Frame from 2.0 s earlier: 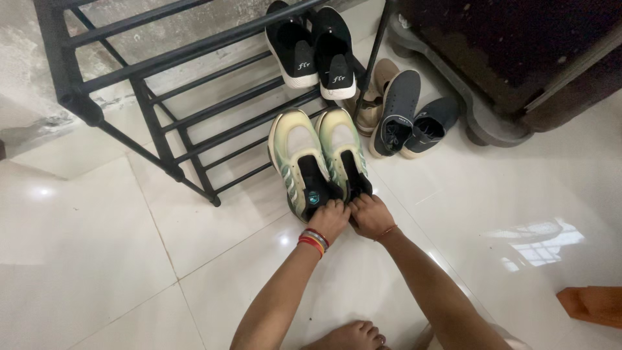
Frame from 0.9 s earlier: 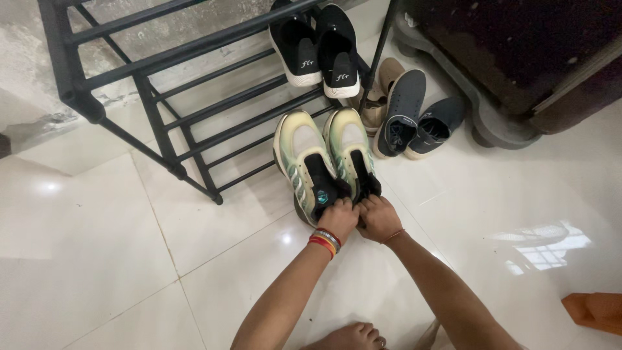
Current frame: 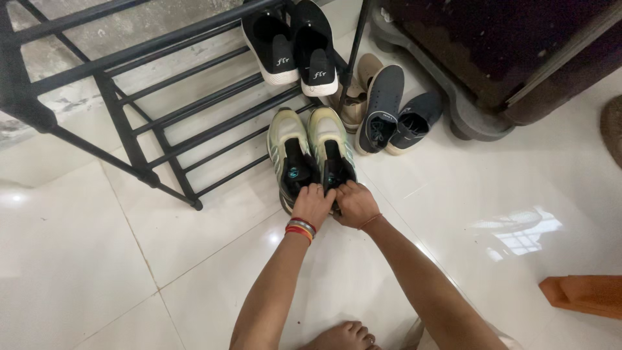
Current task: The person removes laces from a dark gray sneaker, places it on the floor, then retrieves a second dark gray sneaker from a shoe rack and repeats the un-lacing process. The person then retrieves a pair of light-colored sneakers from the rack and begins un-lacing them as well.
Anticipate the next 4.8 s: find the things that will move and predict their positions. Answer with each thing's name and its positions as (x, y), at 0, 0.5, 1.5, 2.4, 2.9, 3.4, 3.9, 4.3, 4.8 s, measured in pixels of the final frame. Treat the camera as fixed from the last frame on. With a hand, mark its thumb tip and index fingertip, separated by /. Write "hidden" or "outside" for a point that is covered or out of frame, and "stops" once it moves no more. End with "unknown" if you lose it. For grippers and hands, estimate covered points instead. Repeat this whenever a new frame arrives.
cream and green sneaker: (293, 158) (286, 157) (279, 148) (290, 148) (297, 153) (326, 157) (363, 154) (361, 146) (372, 128)
cream and green sneaker: (331, 154) (326, 148) (322, 141) (333, 144) (344, 157) (372, 185) (394, 190) (399, 173) (415, 141)
left hand: (323, 203)/(326, 195) (322, 199)/(328, 190) (314, 189)/(324, 174) (317, 200)/(324, 188) (319, 214)/(328, 199) (322, 222)/(327, 211) (331, 206)/(340, 200) (334, 193)/(350, 189) (361, 175)/(374, 169)
right hand: (333, 212)/(338, 199) (340, 202)/(339, 191) (336, 188)/(333, 174) (335, 200)/(334, 193) (335, 219)/(336, 205) (333, 228)/(338, 223) (330, 218)/(343, 210) (339, 212)/(350, 192) (370, 192)/(373, 174)

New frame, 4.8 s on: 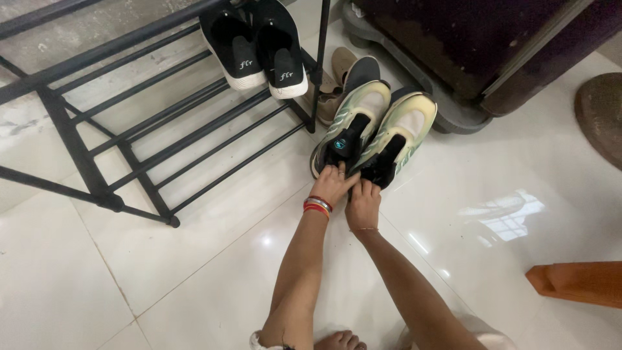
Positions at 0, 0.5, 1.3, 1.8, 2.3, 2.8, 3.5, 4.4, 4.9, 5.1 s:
cream and green sneaker: (352, 128) (357, 118) (356, 117) (349, 114) stops
cream and green sneaker: (397, 140) (401, 121) (403, 119) (398, 118) (399, 115) (396, 123) stops
left hand: (344, 178)/(357, 171) (366, 165)/(372, 158) (360, 167)/(374, 154) (351, 168)/(371, 148) (349, 167)/(359, 148) (332, 161)/(325, 145) (334, 167)/(325, 145) (328, 164)/(321, 143) (310, 161)/(312, 142) (301, 162)/(299, 162)
right hand: (354, 196)/(356, 177) (365, 178)/(372, 162) (364, 176)/(374, 158) (356, 172)/(373, 152) (356, 164)/(366, 142) (332, 169)/(336, 155) (337, 176)/(333, 157) (330, 165)/(331, 152) (299, 167)/(294, 163) (286, 160)/(280, 157)

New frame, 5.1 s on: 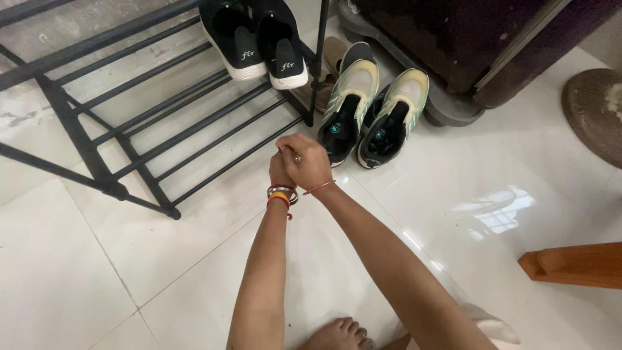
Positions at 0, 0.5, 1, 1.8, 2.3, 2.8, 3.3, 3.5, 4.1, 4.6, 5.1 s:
black shoelace: hidden (280, 159) (304, 153) (301, 153) (296, 153) (301, 169) (300, 169) (300, 175) (301, 163) (295, 165) (302, 161)
left hand: (298, 153)/(296, 153) (232, 153)/(240, 149) (301, 137)/(312, 142) (298, 148)/(302, 128) (241, 139)/(220, 137) (301, 139)/(301, 142) (283, 138)/(280, 140) (309, 136)/(307, 137) (269, 139)/(262, 148) (303, 141)/(304, 143) (282, 154)/(285, 156)
right hand: (286, 148)/(280, 145) (359, 128)/(358, 120) (308, 142)/(311, 134) (306, 141)/(304, 140) (349, 129)/(346, 129) (321, 128)/(317, 131) (332, 138)/(338, 121) (308, 138)/(305, 127) (350, 139)/(344, 139) (309, 141)/(309, 138) (328, 145)/(329, 131)

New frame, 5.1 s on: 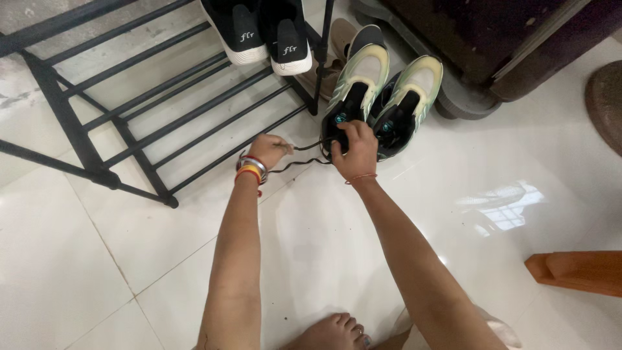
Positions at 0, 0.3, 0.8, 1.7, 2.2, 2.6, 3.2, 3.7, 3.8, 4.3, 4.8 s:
cream and green sneaker: (356, 96) (356, 96) (356, 96) (360, 94) (362, 96) (355, 94) (301, 143) (291, 148) (291, 147) (288, 144) (287, 138)
black shoelace: (308, 157) (306, 158) (311, 158) (336, 181) (338, 181) (335, 183) (318, 185) (306, 191) (307, 189) (302, 187) (303, 181)
left hand: (288, 149)/(291, 151) (311, 134)/(313, 139) (294, 180)/(289, 172) (336, 127)/(320, 111) (331, 124)/(315, 112) (327, 137)/(320, 131) (264, 161)/(260, 157) (286, 153)/(286, 140) (288, 155)/(287, 141) (285, 145)/(282, 143) (282, 142)/(290, 137)
right hand: (337, 142)/(339, 127) (316, 142)/(309, 129) (337, 143)/(335, 140) (365, 131)/(362, 123) (369, 138)/(360, 129) (352, 134)/(355, 129) (336, 137)/(341, 136) (313, 136)/(313, 135) (310, 132)/(312, 132) (303, 140)/(304, 140) (309, 139)/(309, 141)

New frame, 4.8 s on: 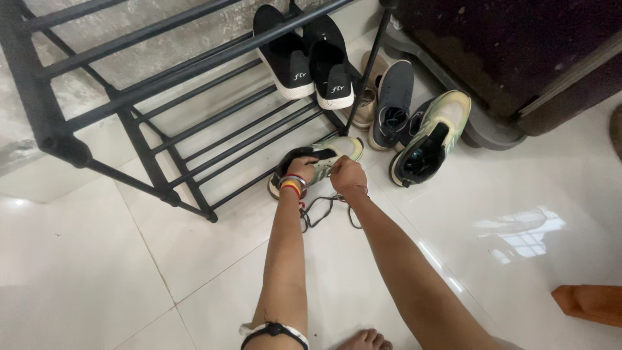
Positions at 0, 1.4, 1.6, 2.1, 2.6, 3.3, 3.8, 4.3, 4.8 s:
black shoelace: (329, 204) (329, 201) (328, 199) (328, 198) (328, 195) (327, 191) (325, 190) (330, 193) (332, 194)
left hand: (309, 167)/(316, 162) (325, 166)/(329, 166) (327, 165)/(332, 164) (328, 163)/(331, 164) (322, 152)/(329, 162) (323, 165)/(332, 163) (331, 168)/(334, 166) (325, 159)/(326, 157) (322, 162)/(326, 158)
right hand: (336, 166)/(336, 168) (340, 164)/(342, 164) (339, 163)/(341, 164) (340, 163)/(337, 168) (337, 159)/(338, 169) (337, 157)/(337, 154) (335, 156)/(332, 145) (329, 152)/(328, 149) (327, 154)/(332, 155)

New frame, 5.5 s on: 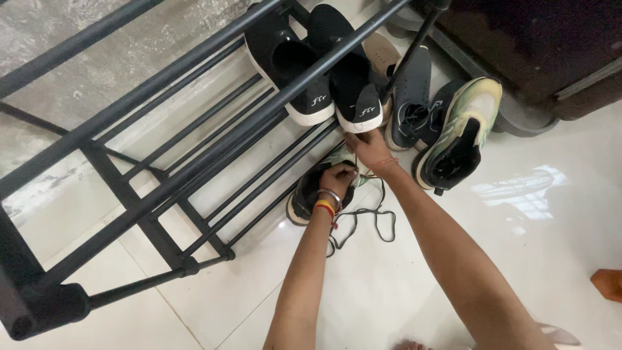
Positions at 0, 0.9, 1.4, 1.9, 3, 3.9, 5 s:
black shoelace: (363, 213) (363, 205) (360, 201) (365, 209) (367, 207) (367, 210) (358, 178)
left hand: (355, 174)/(353, 172) (354, 173)/(355, 168) (356, 172)/(356, 169) (355, 172)/(353, 171) (349, 175)/(353, 166) (342, 163)/(352, 158) (351, 168)/(356, 167)
right hand: (343, 135)/(343, 128) (368, 139)/(368, 143) (351, 145)/(353, 136) (348, 172)/(355, 164) (347, 153)/(349, 151) (355, 175)/(354, 172) (379, 172)/(378, 167)

